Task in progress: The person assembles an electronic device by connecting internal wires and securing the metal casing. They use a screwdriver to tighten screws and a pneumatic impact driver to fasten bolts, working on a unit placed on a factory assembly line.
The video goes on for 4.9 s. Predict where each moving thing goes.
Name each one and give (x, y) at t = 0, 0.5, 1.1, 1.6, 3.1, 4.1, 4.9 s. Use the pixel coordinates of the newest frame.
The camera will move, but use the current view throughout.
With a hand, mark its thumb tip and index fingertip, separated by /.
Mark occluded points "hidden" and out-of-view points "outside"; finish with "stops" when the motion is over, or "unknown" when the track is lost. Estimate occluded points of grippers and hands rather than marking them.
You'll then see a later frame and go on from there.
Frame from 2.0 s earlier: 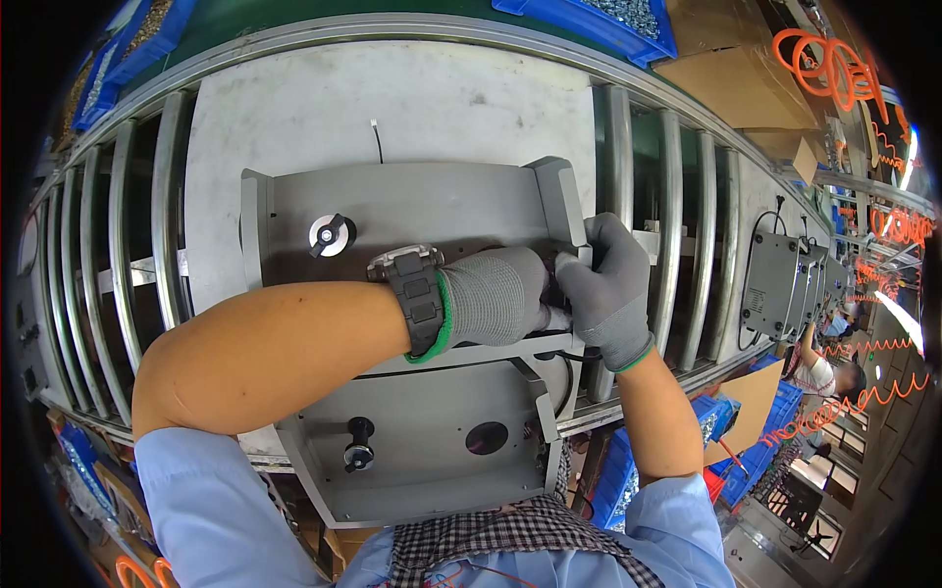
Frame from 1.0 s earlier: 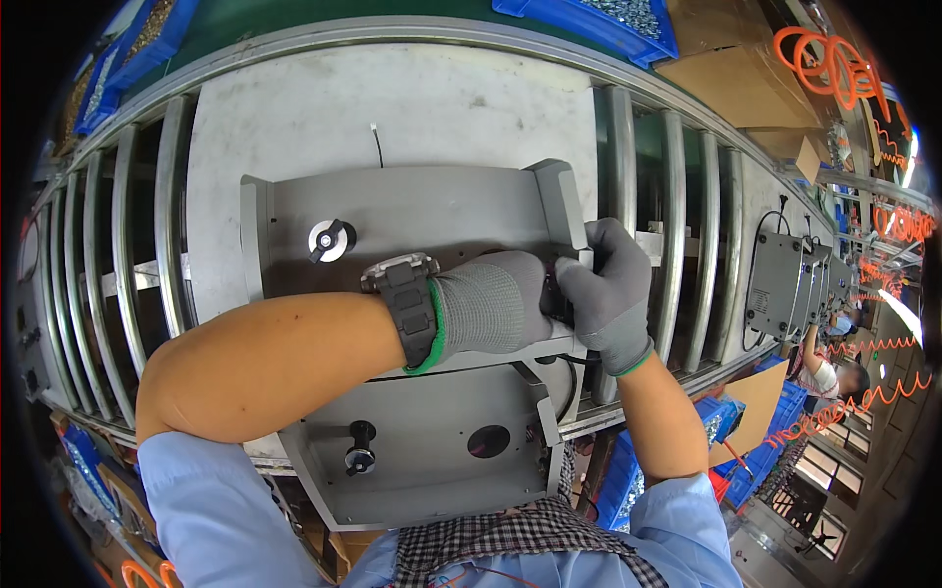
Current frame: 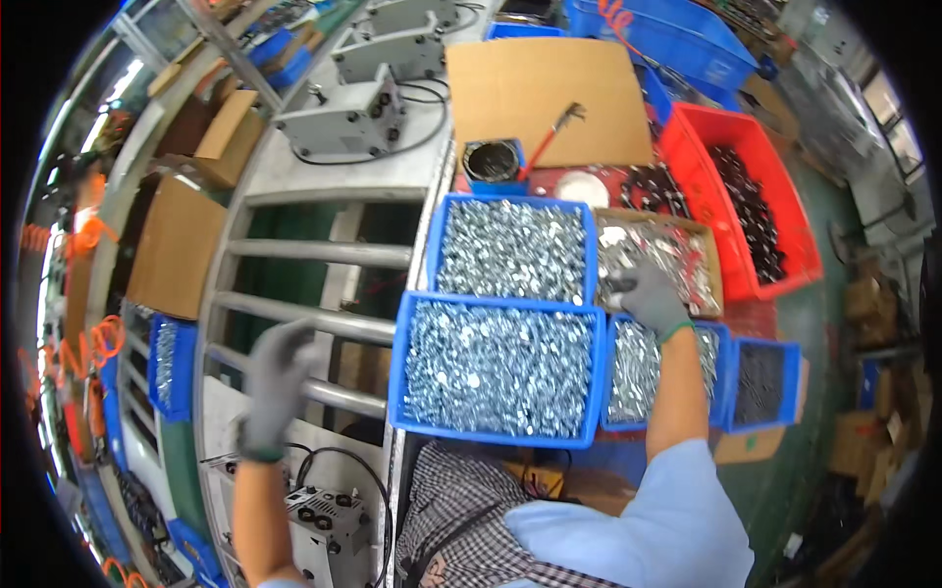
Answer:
left hand: (314, 353)/(304, 328) (486, 256)/(475, 243) (503, 249)/(499, 234) (291, 528)/(283, 521) (338, 521)/(333, 507) (338, 507)/(343, 500) (349, 507)/(350, 505)
right hand: (615, 292)/(615, 278) (622, 261)/(627, 251) (623, 260)/(617, 240) (660, 188)/(662, 177) (328, 532)/(330, 526) (311, 503)/(308, 493) (315, 496)/(314, 484)

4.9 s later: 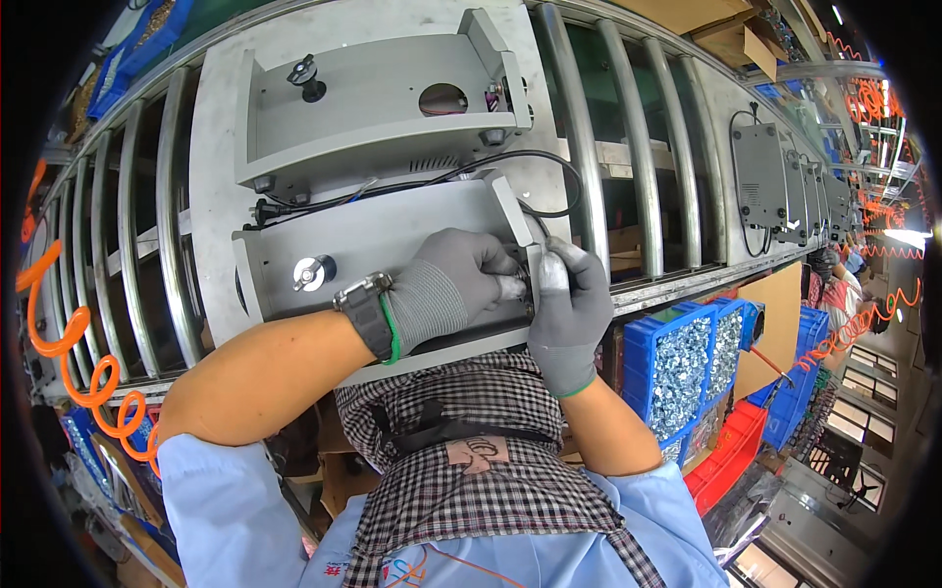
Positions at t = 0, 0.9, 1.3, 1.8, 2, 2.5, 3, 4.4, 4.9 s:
left hand: (509, 289)/(501, 284) (499, 301)/(507, 286) (456, 284)/(466, 283) (501, 265)/(498, 233) (551, 262)/(551, 234) (555, 262)/(550, 254) (496, 275)/(496, 258) (536, 320)/(525, 313) (533, 320)/(523, 306)
right hand: (552, 260)/(551, 245) (535, 281)/(540, 265) (660, 355)/(669, 346) (660, 332)/(666, 331) (671, 333)/(679, 331) (554, 281)/(570, 246) (537, 280)/(552, 252) (532, 267)/(541, 254) (532, 268)/(539, 253)

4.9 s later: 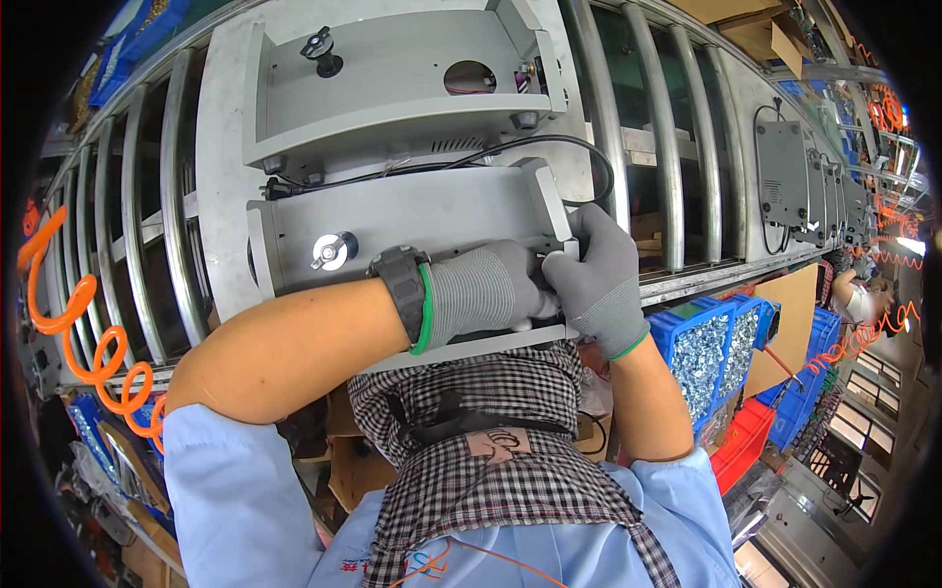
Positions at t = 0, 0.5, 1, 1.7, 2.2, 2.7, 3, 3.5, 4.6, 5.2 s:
left hand: (553, 311)/(542, 295) (551, 310)/(527, 299) (550, 305)/(524, 288) (550, 317)/(527, 306) (531, 286)/(502, 272) unknown
right hand: (554, 256)/(561, 240) (551, 256)/(557, 239) (553, 254)/(561, 237) (551, 259)/(557, 243) (483, 67)/(515, 34) (472, 63)/(492, 22) outside (556, 66)/(542, 43) (536, 73)/(521, 49) (541, 69)/(525, 47)

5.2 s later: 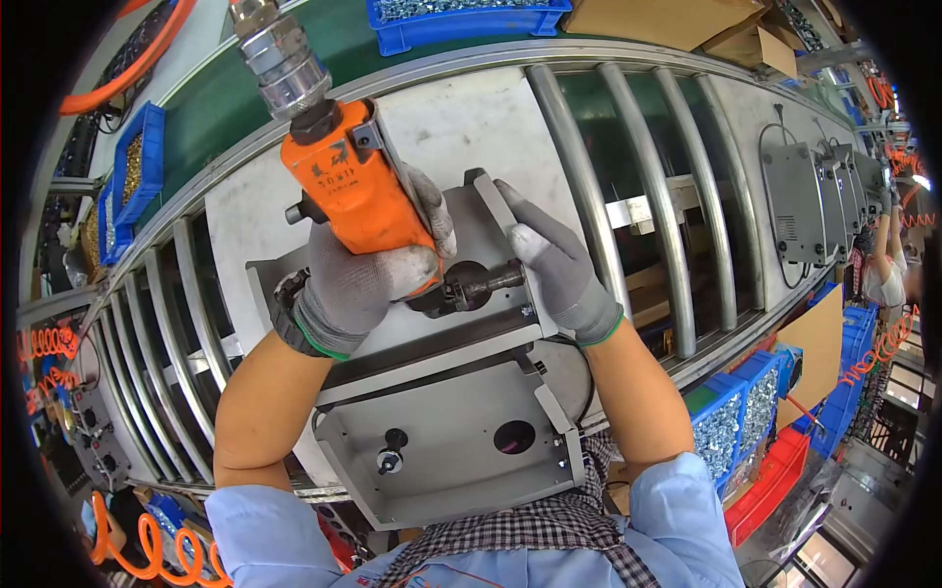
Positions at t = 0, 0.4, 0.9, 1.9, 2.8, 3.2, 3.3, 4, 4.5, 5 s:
orange pneumatic impact driver: (362, 198) (361, 196) (385, 239) (444, 433) (458, 423) (443, 458) (550, 306) hidden hidden hidden
left hand: (419, 271)/(425, 191) (409, 266)/(430, 189) (432, 306)/(441, 230) (479, 458)/(480, 389) (482, 455)/(489, 384) (495, 460)/(480, 389) (517, 339)/(513, 258) (633, 95)/(649, 37) (626, 268)/(636, 251) (618, 313)/(635, 298)
right hand: (515, 235)/(499, 193) (520, 238)/(503, 195) (516, 244)/(498, 201) (555, 390)/(534, 340) (556, 398)/(535, 343) (534, 384)/(521, 347) (543, 372)/(528, 339) (528, 366)/(519, 329) (663, 535)/(666, 540) (659, 539)/(661, 537)

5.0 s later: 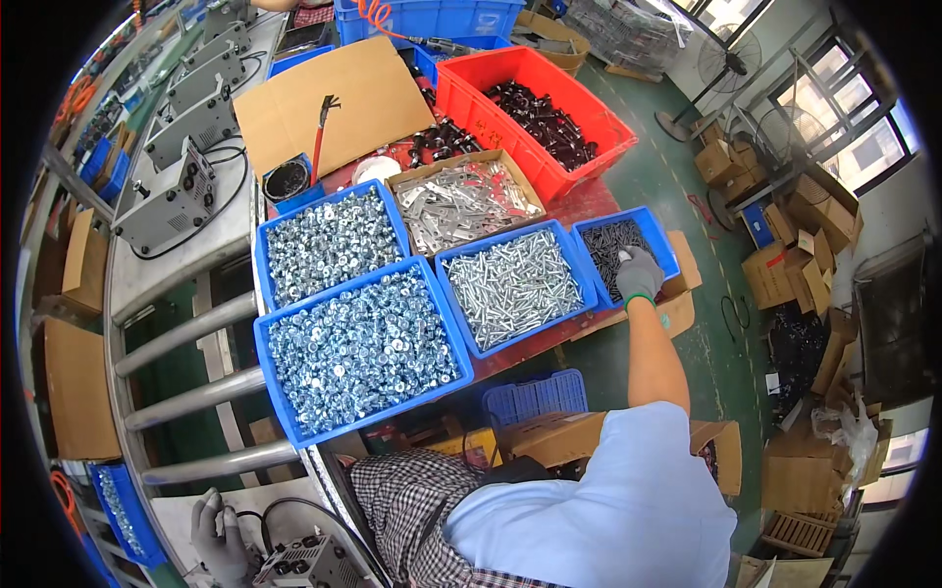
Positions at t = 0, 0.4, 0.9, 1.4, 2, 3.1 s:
left hand: (222, 515)/(212, 498) (259, 566)/(244, 553) outside (240, 565)/(241, 560) (234, 563)/(243, 558) (320, 579)/(320, 576)
right hand: (624, 258)/(625, 250) (576, 239)/(578, 232) (282, 575)/(273, 583) (214, 544)/(207, 534) (207, 567)/(200, 561) (254, 555)/(243, 544)

